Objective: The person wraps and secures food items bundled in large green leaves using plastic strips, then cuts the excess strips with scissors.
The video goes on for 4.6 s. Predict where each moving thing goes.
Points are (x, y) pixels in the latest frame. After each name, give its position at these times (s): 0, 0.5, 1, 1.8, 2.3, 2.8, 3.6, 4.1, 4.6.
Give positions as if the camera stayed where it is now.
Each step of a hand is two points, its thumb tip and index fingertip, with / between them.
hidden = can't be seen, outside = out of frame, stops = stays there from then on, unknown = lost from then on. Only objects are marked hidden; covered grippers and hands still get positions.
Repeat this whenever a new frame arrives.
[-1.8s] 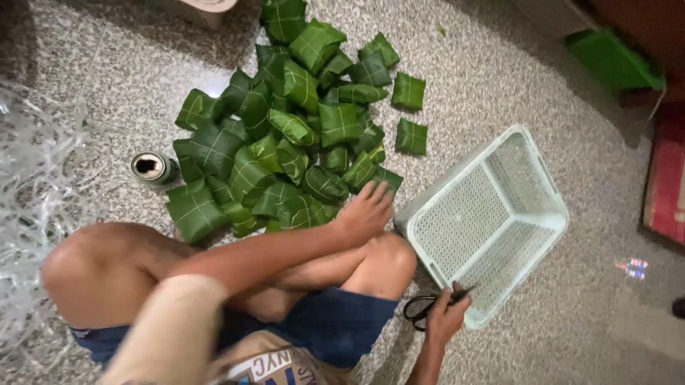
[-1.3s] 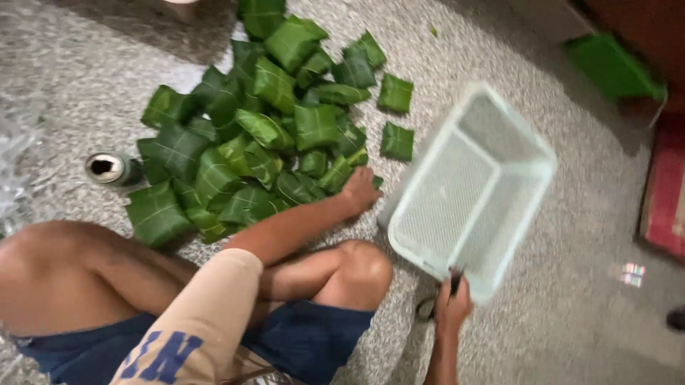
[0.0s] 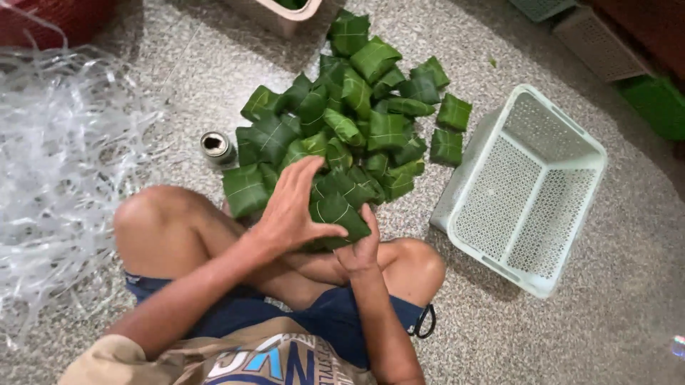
green leaf-wrapped parcel: (340, 219) (354, 198) (403, 225) (375, 242) (339, 235) (337, 242) (299, 254) (291, 257) (295, 261)
green leaf-wrapped parcel: (330, 189) (306, 201) (295, 195) (326, 218) (323, 208) (327, 222) (287, 237) (272, 241) (272, 241)
left hand: (346, 237)/(322, 156) (308, 224)/(305, 175) (266, 186)/(305, 182) (311, 199)/(311, 190) (322, 194)/(321, 207) (323, 251)/(327, 229) (53, 283)/(41, 282) (51, 280)/(36, 275) (44, 286)/(49, 271)
right hand: (371, 202)/(344, 196) (366, 205)/(355, 195) (411, 231)/(384, 204) (382, 263)/(391, 213) (347, 231)/(351, 198) (356, 236)/(348, 206) (301, 249)/(321, 222) (298, 256)/(308, 228) (246, 236)/(249, 212)

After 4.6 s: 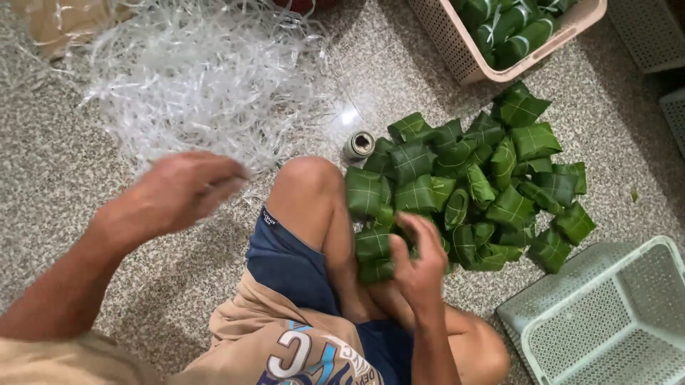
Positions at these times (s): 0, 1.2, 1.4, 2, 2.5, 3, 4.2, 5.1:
green leaf-wrapped parcel: (376, 268) (376, 268) (376, 268) (368, 270) (406, 275) (443, 272) hidden hidden
green leaf-wrapped parcel: (372, 244) (372, 244) (372, 244) (378, 248) (403, 243) (423, 265) (419, 272) (394, 269)
translucent plastic strip: (246, 184) (394, 259) (392, 259) (427, 330) (406, 311) (413, 311) (424, 323) (425, 308)
left hand: (236, 188)/(242, 178) (303, 129)/(307, 141) (382, 197)/(388, 203) (366, 261)/(365, 220) (387, 262)/(405, 223) (414, 301)/(450, 237) (398, 269)/(411, 239) (390, 279)/(393, 246)
right hand: (391, 237)/(399, 217) outside outside (382, 275)/(394, 280) (414, 293)/(407, 284) (425, 288)/(434, 274) (492, 315)/(465, 291) (451, 282)/(434, 284)

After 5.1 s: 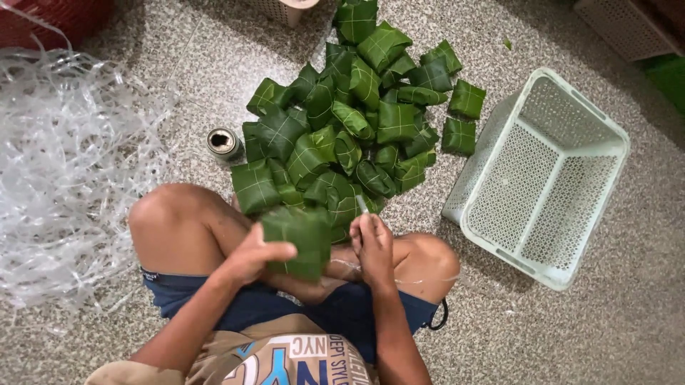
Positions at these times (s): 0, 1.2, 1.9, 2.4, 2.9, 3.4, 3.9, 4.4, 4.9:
green leaf-wrapped parcel: (296, 242) (308, 229) (316, 221) (333, 257) (335, 260) (319, 214) (334, 212) (339, 195) (336, 187)
translucent plastic strip: (359, 251) (304, 188) (320, 255) (338, 241) (338, 238) (315, 205) (331, 203) (319, 146) (315, 134)
left hand: (302, 251)/(296, 218) (316, 246)/(314, 199) (331, 244)/(316, 190) (332, 261)/(338, 224) (331, 249)/(335, 226) (306, 196)/(314, 185) (327, 211)/(318, 181) (334, 150)/(346, 155) (326, 137)/(336, 141)
right hand: (368, 215)/(355, 226) (337, 237)/(324, 240) (335, 276)/(334, 262) (337, 227)/(343, 222) (342, 228)/(348, 226) (344, 221)/(346, 217) (335, 237)/(339, 233) (324, 213)/(361, 190) (365, 204)/(366, 190)

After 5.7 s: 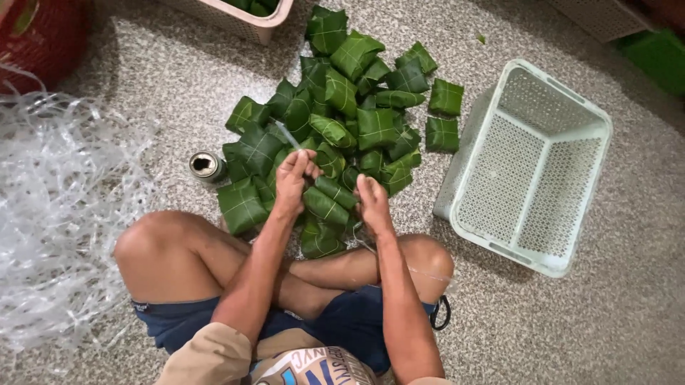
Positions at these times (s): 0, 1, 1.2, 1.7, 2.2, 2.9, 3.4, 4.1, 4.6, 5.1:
green leaf-wrapped parcel: (337, 192) (320, 194) (320, 198) (309, 192) (310, 165) (333, 193) (343, 198) (344, 197) (343, 202) (342, 205)
green leaf-wrapped parcel: (325, 205) (302, 203) (306, 203) (292, 186) (295, 167) (325, 190) (335, 204) stops
translucent plastic strip: (298, 148) (317, 147) (318, 170) (304, 178) (302, 171) (339, 188) (343, 187) (344, 186) (346, 187) (347, 176)
left hand: (302, 151)/(312, 152) (318, 150)/(323, 155) (314, 159)/(321, 162) (260, 147)/(269, 146) (254, 139)/(263, 135) (336, 178)/(332, 165) (343, 180)/(339, 177) (344, 180)/(339, 179) (345, 186)/(343, 187) (346, 179)/(343, 182)
right hand: (360, 177)/(356, 192) (313, 224)/(331, 194) (312, 219)/(332, 196) (331, 189)/(329, 182) (297, 192)/(321, 198) (347, 189)/(346, 205) (362, 218)/(368, 220) (349, 174)/(362, 186) (337, 171)/(347, 173) (345, 197)/(350, 187)

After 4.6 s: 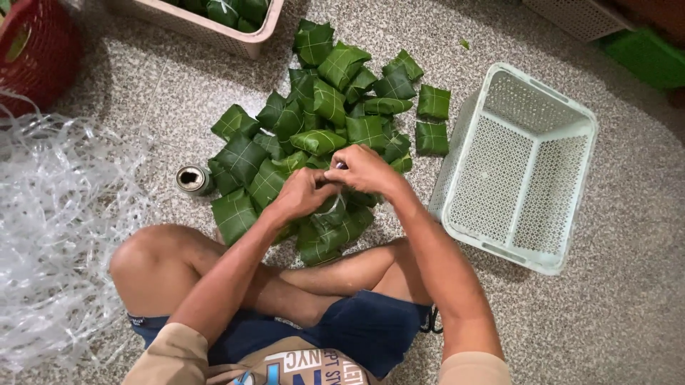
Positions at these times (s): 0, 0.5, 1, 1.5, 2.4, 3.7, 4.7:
green leaf-wrapped parcel: (334, 207) (333, 211) (332, 209) (332, 207) (333, 205) (329, 213) (321, 217)
translucent plastic strip: (336, 192) (336, 181) (335, 178) (333, 184) (335, 189) (333, 189) (323, 188)
left hand: (335, 192)/(333, 193) (336, 185)/(333, 188) (333, 177)/(334, 184) (328, 182)/(324, 175) (321, 178)/(319, 177) (327, 193)/(324, 188) (316, 190)/(312, 182)
right hand: (327, 178)/(337, 179) (336, 202)/(341, 193) (340, 180)/(340, 172) (338, 185)/(339, 191) (344, 190)/(345, 193) (338, 183)/(340, 190) (320, 191)/(319, 191)

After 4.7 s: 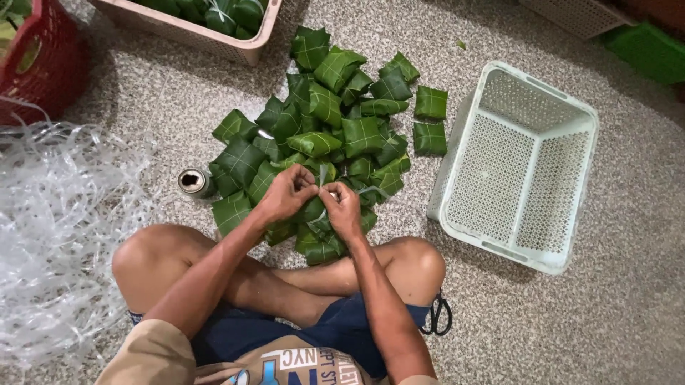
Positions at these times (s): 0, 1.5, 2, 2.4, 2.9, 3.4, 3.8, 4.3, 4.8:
left hand: (316, 192)/(312, 183) (313, 193)/(309, 197) (320, 195)/(311, 195) (315, 195)/(308, 194) (314, 192)/(300, 188) (304, 196)/(301, 195) (311, 193)/(302, 189) (300, 171)/(300, 171) (304, 181)/(307, 182)
right hand: (320, 191)/(318, 192) (322, 195)/(321, 194) (324, 197)/(323, 195) (326, 198)/(326, 199) (323, 199)/(323, 194) (324, 197)/(323, 193) (320, 199)/(319, 197) (325, 194)/(326, 195) (327, 170)/(331, 167)

